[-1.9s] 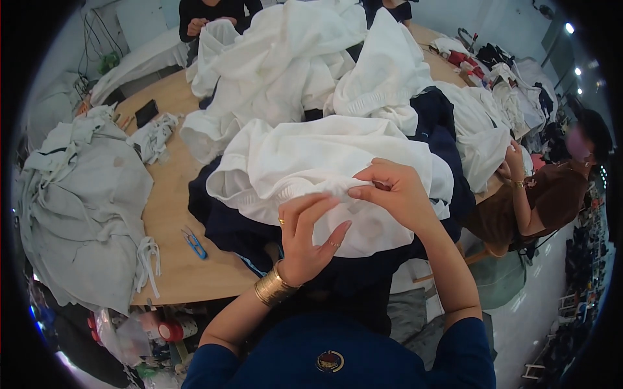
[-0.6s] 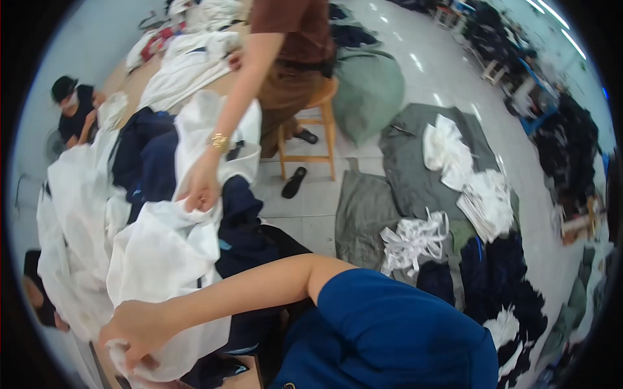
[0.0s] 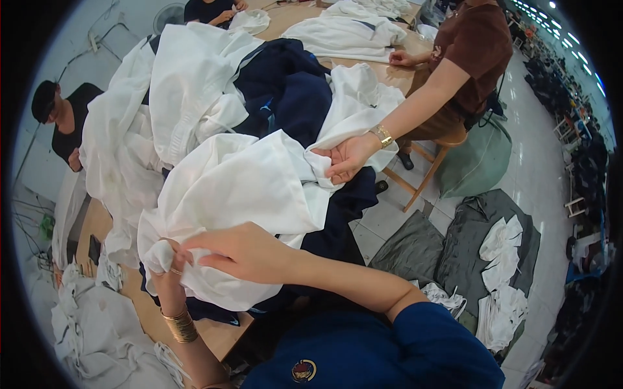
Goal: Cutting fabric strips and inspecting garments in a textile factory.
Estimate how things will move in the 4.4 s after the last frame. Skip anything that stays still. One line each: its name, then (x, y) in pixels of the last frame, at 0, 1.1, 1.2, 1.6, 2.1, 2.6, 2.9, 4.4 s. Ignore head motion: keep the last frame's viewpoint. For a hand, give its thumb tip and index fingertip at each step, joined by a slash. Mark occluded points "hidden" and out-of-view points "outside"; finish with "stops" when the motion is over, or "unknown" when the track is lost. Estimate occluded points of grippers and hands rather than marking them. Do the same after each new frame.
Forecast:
white shorts with elastic waistband: (234, 209) (239, 217) (240, 216) (237, 221) (242, 213) (244, 215) (244, 216) (239, 212)
left hand: (184, 253)/(179, 254) (237, 255)/(227, 245) (238, 254)/(228, 244) (234, 258)/(217, 242) (233, 261)/(216, 243) (235, 260)/(216, 243) (235, 263)/(215, 243) (243, 250)/(227, 237)
right hand: (206, 265)/(192, 251) (339, 197)/(338, 186) (341, 188)/(341, 179) (335, 195)/(332, 190) (327, 194)/(324, 194) (330, 196)/(327, 193) (333, 194)/(328, 193) (313, 221)/(328, 178)

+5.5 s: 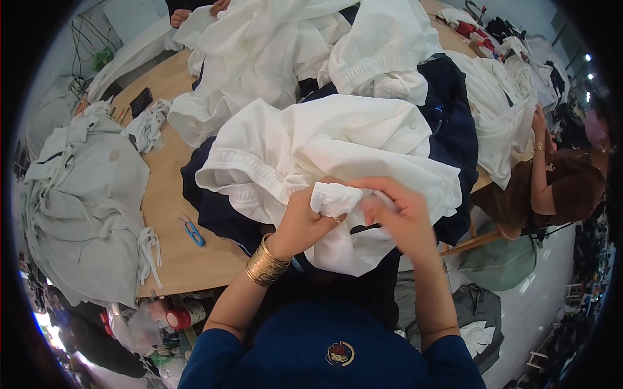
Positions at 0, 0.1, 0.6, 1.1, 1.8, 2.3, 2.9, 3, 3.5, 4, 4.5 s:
white shorts with elastic waistband: (329, 170) (329, 170) (345, 165) (358, 165) (366, 170) (361, 168) (363, 167) (361, 165) (363, 171) (359, 172) (349, 172)
left hand: (343, 216)/(346, 194) (341, 216)/(346, 194) (335, 206)/(329, 165) (316, 187)/(314, 174) (328, 181)/(327, 163) (340, 199)/(351, 183) (318, 185)/(318, 185) (312, 175)/(312, 181) (326, 171)/(320, 176) (321, 201)/(322, 203) (313, 206)/(317, 214)
right hand: (372, 200)/(365, 184) (393, 185)/(380, 173) (378, 168)/(367, 142) (339, 190)/(335, 178) (336, 182)/(330, 181) (333, 211)/(335, 205) (337, 195)/(341, 187) (335, 193)/(338, 183) (328, 198)/(330, 189) (328, 195)/(331, 195) (330, 209)/(330, 209)

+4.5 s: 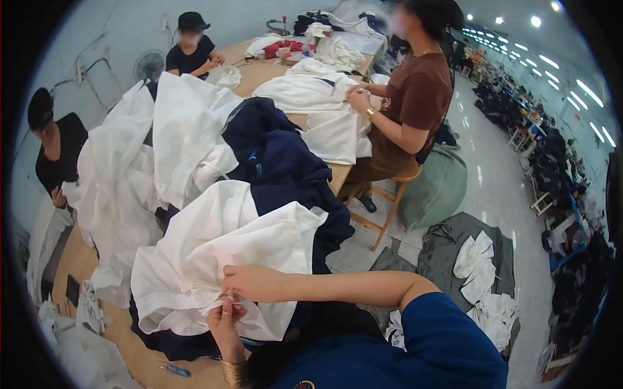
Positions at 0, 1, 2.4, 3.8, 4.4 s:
left hand: (223, 299)/(232, 301) (227, 306)/(223, 302) (232, 301)/(234, 305) (228, 318)/(233, 317) (222, 325)/(230, 329)
right hand: (232, 293)/(234, 292) (236, 304)/(234, 301) (239, 294)/(245, 290) (217, 311)/(225, 305) (234, 329)/(217, 323)

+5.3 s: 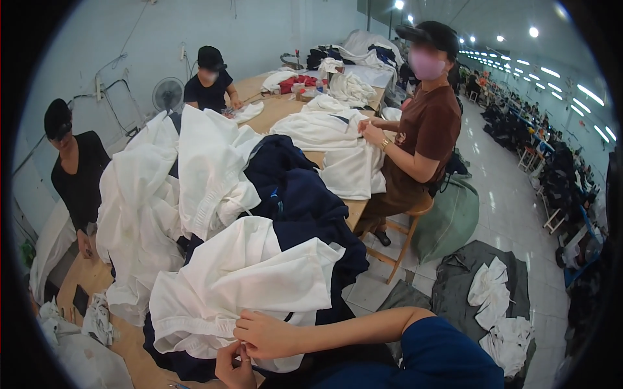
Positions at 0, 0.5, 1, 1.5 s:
left hand: (242, 347)/(238, 343) (234, 346)/(239, 342) (238, 353)/(234, 352) (174, 341)/(152, 321)
right hand: (247, 347)/(244, 340) (249, 347)/(247, 341) (259, 331)/(263, 329) (243, 361)/(209, 296)

